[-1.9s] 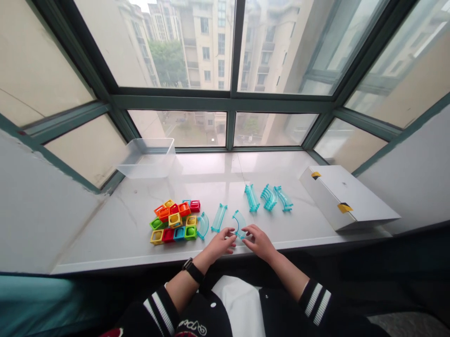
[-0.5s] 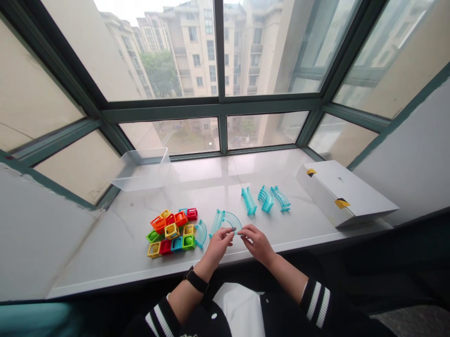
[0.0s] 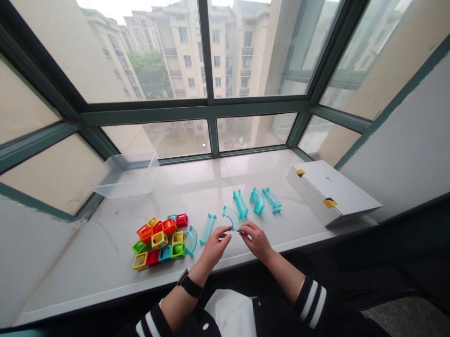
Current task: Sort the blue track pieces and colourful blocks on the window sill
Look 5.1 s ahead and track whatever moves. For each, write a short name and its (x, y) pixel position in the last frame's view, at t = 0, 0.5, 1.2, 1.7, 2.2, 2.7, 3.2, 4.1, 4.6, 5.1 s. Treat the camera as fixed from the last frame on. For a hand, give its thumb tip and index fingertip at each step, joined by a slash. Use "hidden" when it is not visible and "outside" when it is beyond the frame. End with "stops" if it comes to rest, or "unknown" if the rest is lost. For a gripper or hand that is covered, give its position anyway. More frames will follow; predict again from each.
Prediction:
curved translucent blue track piece: (232, 215) (252, 200) (258, 200) stops
straight translucent blue track piece: (208, 229) (208, 229) (208, 229) (208, 229) (208, 229) (208, 229) (208, 229) (208, 229) (229, 229) (229, 231)
curved translucent blue track piece: (192, 241) (192, 241) (192, 241) (192, 241) (192, 241) (192, 241) (192, 241) (197, 234) (213, 235) (213, 231)
left hand: (231, 235)/(232, 227) (252, 221)/(255, 212) (262, 211)/(257, 200) (261, 213)/(257, 200) (261, 211)/(258, 201) (261, 212)/(258, 201) (234, 217)/(236, 213) (214, 248)/(218, 236) (229, 255)/(235, 241) (214, 247)/(223, 240)
right hand: (242, 232)/(237, 232) (263, 216)/(258, 215) (266, 204)/(262, 203) (265, 204)/(261, 202) (264, 204)/(260, 202) (264, 205)/(260, 203) (271, 214)/(267, 210) (244, 238)/(240, 238) (240, 243)/(234, 239) (242, 241)/(234, 238)

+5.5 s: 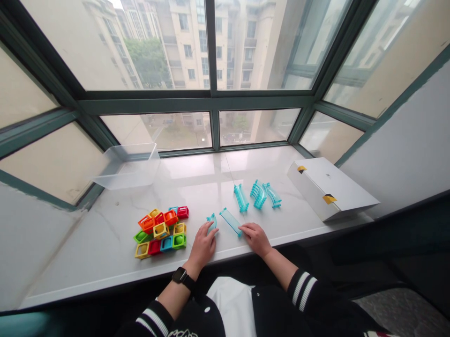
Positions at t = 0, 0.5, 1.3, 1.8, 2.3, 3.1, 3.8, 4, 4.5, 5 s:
straight translucent blue track piece: (231, 222) (242, 202) (240, 196) stops
curved translucent blue track piece: (213, 223) (213, 222) (213, 222) (213, 220) (213, 221) (213, 221) (213, 220) (214, 221) (221, 227) (223, 226)
right hand: (246, 231)/(237, 228) (250, 220)/(246, 211) (245, 203)/(244, 198) (243, 202)/(243, 197) (243, 203)/(243, 198) (243, 204)/(243, 199) (242, 206)/(243, 199) (241, 218)/(235, 214) (233, 235)/(228, 228) (232, 238)/(227, 235)

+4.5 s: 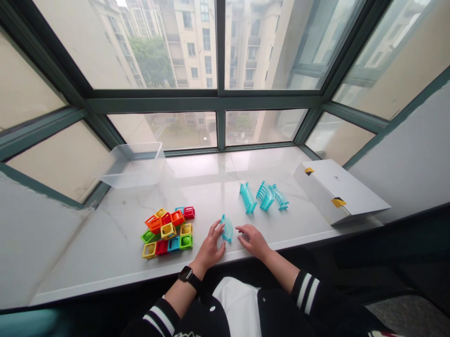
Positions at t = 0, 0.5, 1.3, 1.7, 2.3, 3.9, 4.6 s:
curved translucent blue track piece: (228, 228) (230, 227) (256, 196) (266, 195) stops
left hand: (223, 242)/(225, 224) (225, 243)/(233, 235) (258, 222)/(264, 208) (269, 214)/(273, 199) (270, 207)/(270, 196) (208, 223)/(209, 218) (158, 233)/(156, 223)
right hand: (240, 236)/(235, 229) (238, 239)/(234, 236) (268, 211)/(264, 208) (278, 204)/(272, 200) (275, 197)/(270, 194) (273, 228)/(268, 225) (262, 229)/(258, 226)

